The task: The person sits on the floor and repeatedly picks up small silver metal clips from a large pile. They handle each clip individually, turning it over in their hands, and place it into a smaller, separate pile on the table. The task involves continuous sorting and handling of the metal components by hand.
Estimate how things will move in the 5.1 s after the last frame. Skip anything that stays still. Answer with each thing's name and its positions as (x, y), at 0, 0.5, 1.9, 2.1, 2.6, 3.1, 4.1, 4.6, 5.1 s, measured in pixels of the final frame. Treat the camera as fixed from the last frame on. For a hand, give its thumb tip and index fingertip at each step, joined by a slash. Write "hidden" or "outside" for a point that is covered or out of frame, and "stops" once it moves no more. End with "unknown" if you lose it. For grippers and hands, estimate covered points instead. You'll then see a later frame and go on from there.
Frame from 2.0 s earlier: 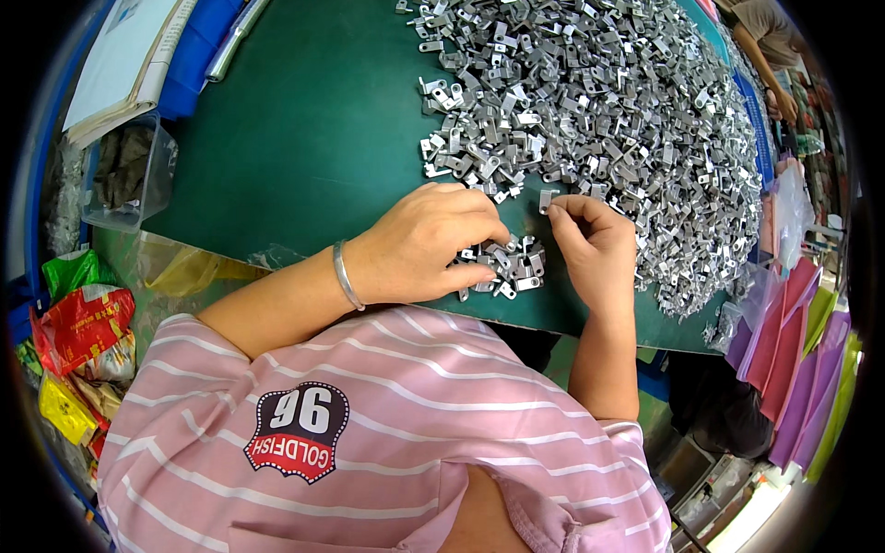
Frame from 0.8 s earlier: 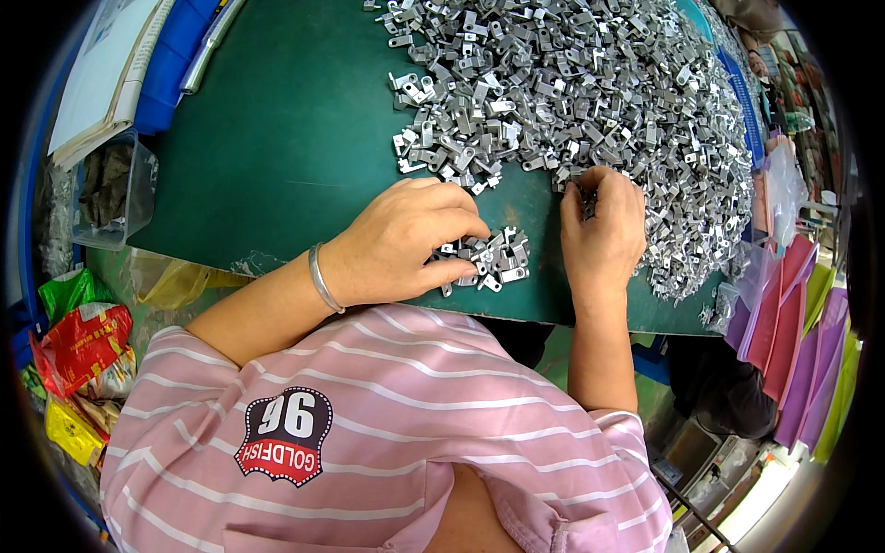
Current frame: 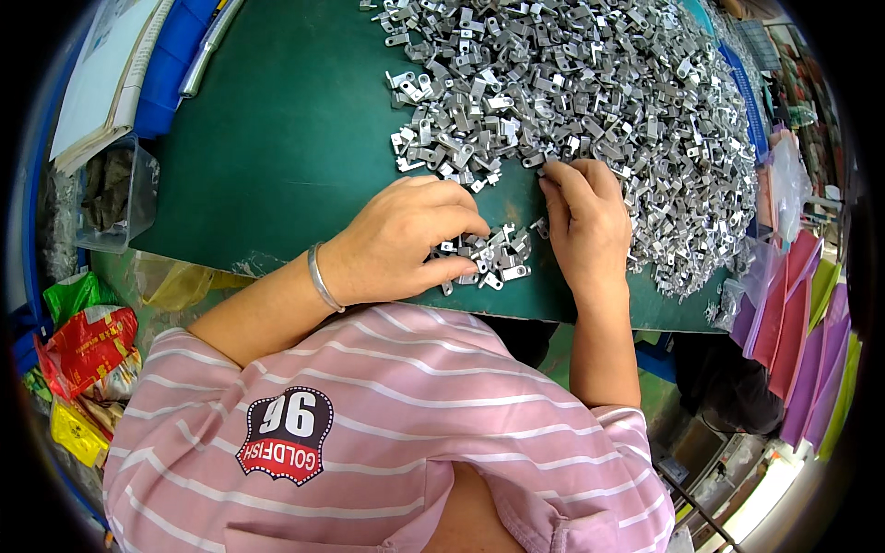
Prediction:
small bunch of silver clips: (494, 256) (494, 256) (494, 256) (494, 256) (494, 256) (494, 256) (445, 274) (407, 318) hidden
silver metal clip: (543, 170) (556, 211) (534, 240) (534, 240) (534, 240) hidden hidden hidden hidden
silver metal clip: hidden hidden hidden (565, 172) (543, 269) (543, 269) hidden hidden hidden
silver metal clip: hidden hidden (552, 186) (552, 186) (552, 188) (559, 223) hidden hidden hidden
right hand: (555, 186)/(557, 173) (567, 223)/(568, 212) (559, 218)/(555, 207) (571, 184)/(579, 175) (569, 207)/(561, 189) (571, 230)/(563, 217) (448, 272)/(448, 246) (417, 366)/(415, 355) (556, 294)/(552, 290)

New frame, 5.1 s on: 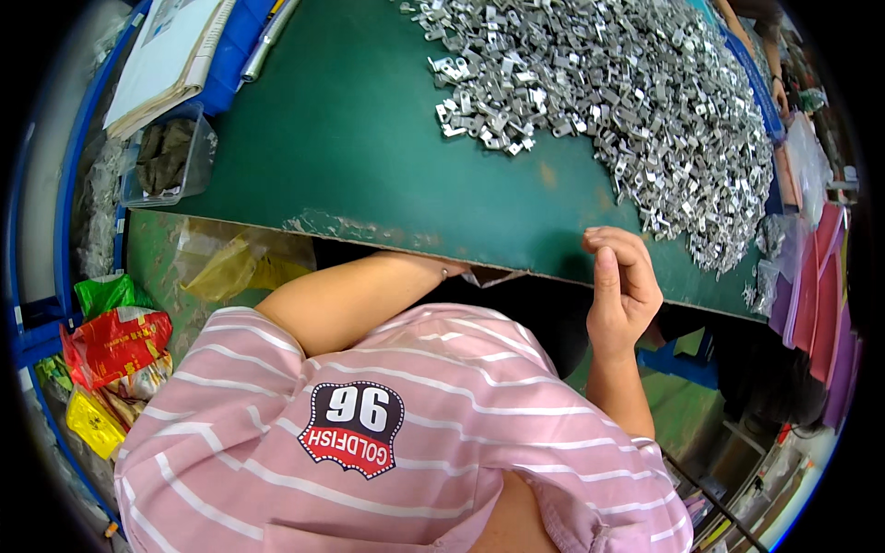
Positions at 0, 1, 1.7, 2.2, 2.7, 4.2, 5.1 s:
silver metal clip: hidden hidden (529, 222) (523, 224) (506, 238) stops
silver metal clip: hidden hidden (579, 213) (541, 232) (544, 222) stops
silver metal clip: hidden hidden hidden hidden (555, 187) (569, 205) hidden
left hand: (486, 174)/(518, 185) (456, 264)/(460, 258) (524, 210)/(530, 208) (507, 217)/(509, 209) (528, 199)/(543, 180) (507, 171)/(518, 159) (503, 175)/(508, 168)
right hand: (596, 248)/(592, 245) (611, 212)/(612, 203) (580, 222)/(563, 231) (544, 244)/(548, 245) (562, 201)/(571, 191) (584, 204)/(573, 197) (550, 191)/(553, 174)

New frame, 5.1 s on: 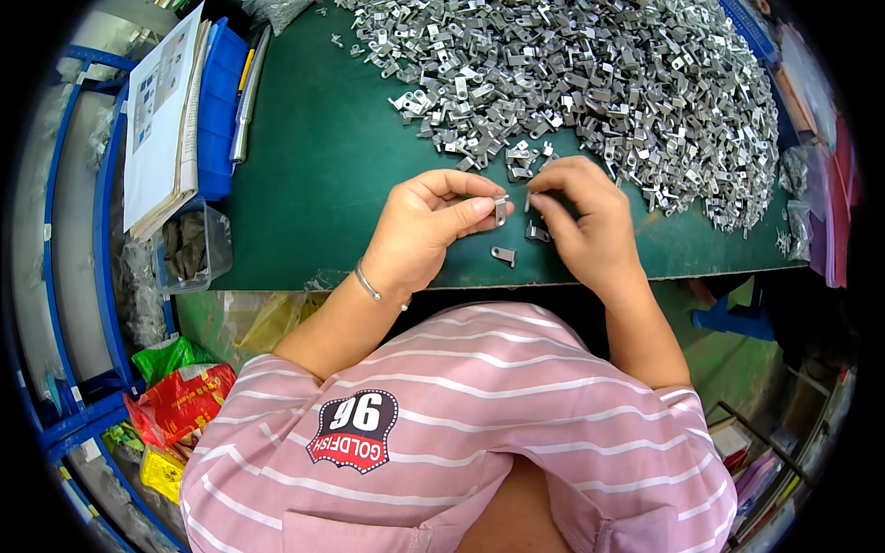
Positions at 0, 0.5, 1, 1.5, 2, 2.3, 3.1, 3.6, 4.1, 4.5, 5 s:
silver metal clip: (501, 209) (513, 209) (514, 222) (514, 206) (512, 203) (512, 201) hidden hidden hidden hidden hidden
silver metal clip: (528, 200) (547, 207) (557, 233) (557, 233) (557, 233) hidden hidden hidden hidden hidden hidden
silver metal clip: hidden hidden (557, 174) (567, 186) (570, 191) (550, 211) hidden hidden hidden hidden hidden
silver metal clip: hidden hidden hidden hidden hidden hidden hidden (522, 176) (522, 179) (519, 187) (491, 250)
silver metal clip: hidden hidden hidden hidden hidden hidden hidden hidden (556, 178) (558, 186) (518, 231)
left hand: (485, 197)/(491, 187) (493, 203)/(494, 191) (496, 214)/(501, 205) (490, 196)/(503, 190) (488, 204)/(491, 188) (490, 205)/(493, 180) (508, 194)/(520, 174) (514, 186)/(525, 169) (521, 198)/(531, 162) (515, 208)/(525, 174) (504, 200)/(512, 186)
right hand: (540, 197)/(536, 180) (558, 206)/(551, 197) (568, 181)/(568, 166) (578, 179)/(567, 186) (578, 181)/(568, 193) (553, 208)/(556, 200) outside (587, 161)/(586, 151) (566, 179)/(565, 169) (569, 197)/(583, 169) (544, 234)/(536, 228)

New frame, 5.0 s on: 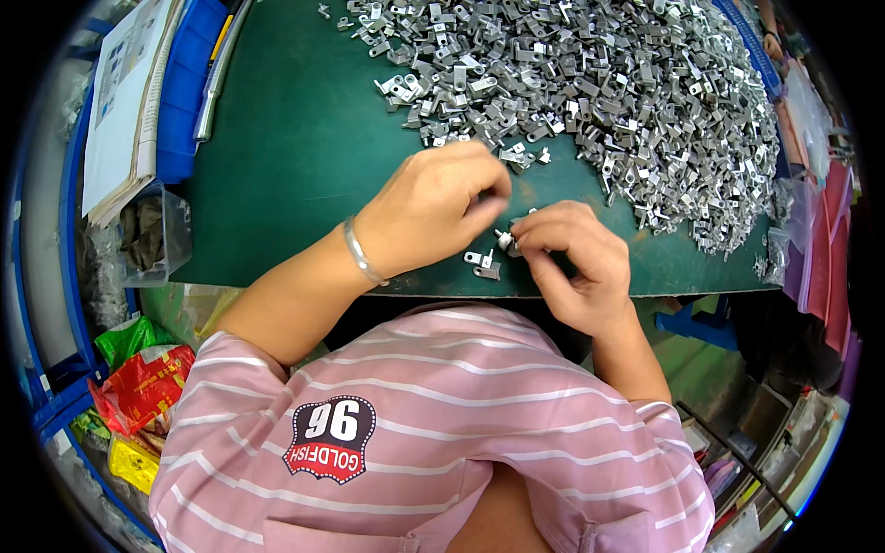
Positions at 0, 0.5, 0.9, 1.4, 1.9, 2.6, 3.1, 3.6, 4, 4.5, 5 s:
silver metal clip: hidden (548, 175) (552, 197) hidden hidden hidden hidden hidden hidden hidden hidden
silver metal clip: hidden hidden (521, 193) (495, 244) (493, 210) (467, 214) (451, 246) stops
silver metal clip: hidden hidden hidden (515, 179) (517, 187) (519, 197) hidden hidden hidden hidden hidden
silver metal clip: hidden hidden hidden hidden hidden hidden (455, 165) (447, 150) (456, 170) (443, 235) (443, 235)
silver metal clip: hidden hidden hidden hidden hidden hidden hidden hidden (499, 177) (489, 196) (489, 196)
left hand: (493, 204)/(504, 190) (488, 186)/(500, 171) (509, 195)/(529, 155) (482, 245)/(489, 227) (488, 218)/(492, 199) (464, 224)/(465, 206) (453, 175)/(446, 164) (445, 157)/(443, 136) (452, 173)/(461, 156) (461, 186)/(455, 167) (448, 160)/(453, 150)
right hand: (533, 246)/(527, 241) (562, 173)/(553, 168) (569, 191)/(559, 183) (525, 198)/(531, 186) (526, 186)/(531, 175) (536, 204)/(534, 196) (486, 168)/(497, 162) (489, 166)/(499, 166) (513, 181)/(508, 188) (505, 152)/(505, 140) (521, 136)/(517, 126)

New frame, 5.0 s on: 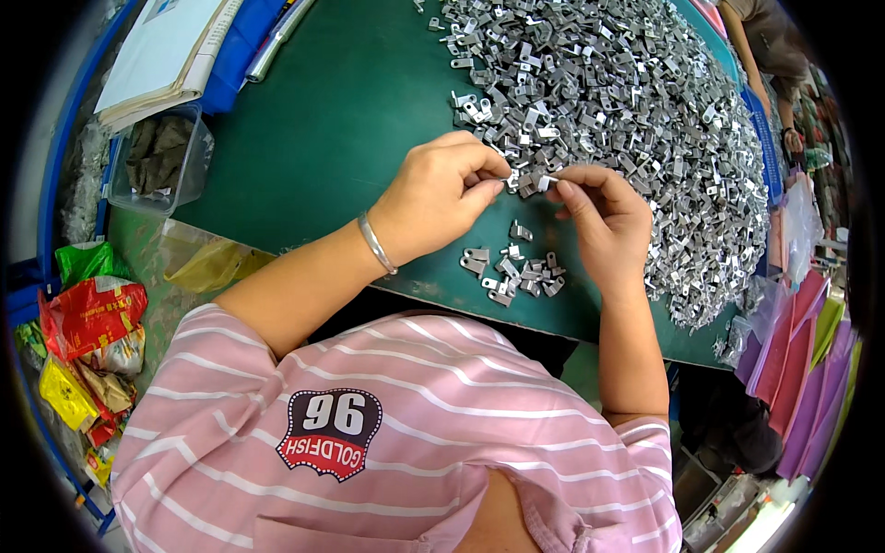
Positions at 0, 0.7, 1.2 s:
silver metal clip: (546, 182) (534, 245) (530, 246)
left hand: (491, 186)/(498, 179) (490, 194)/(501, 179) (501, 206)/(510, 190)
right hand: (561, 186)/(560, 177) (547, 248)/(542, 240) (555, 188)/(557, 180)

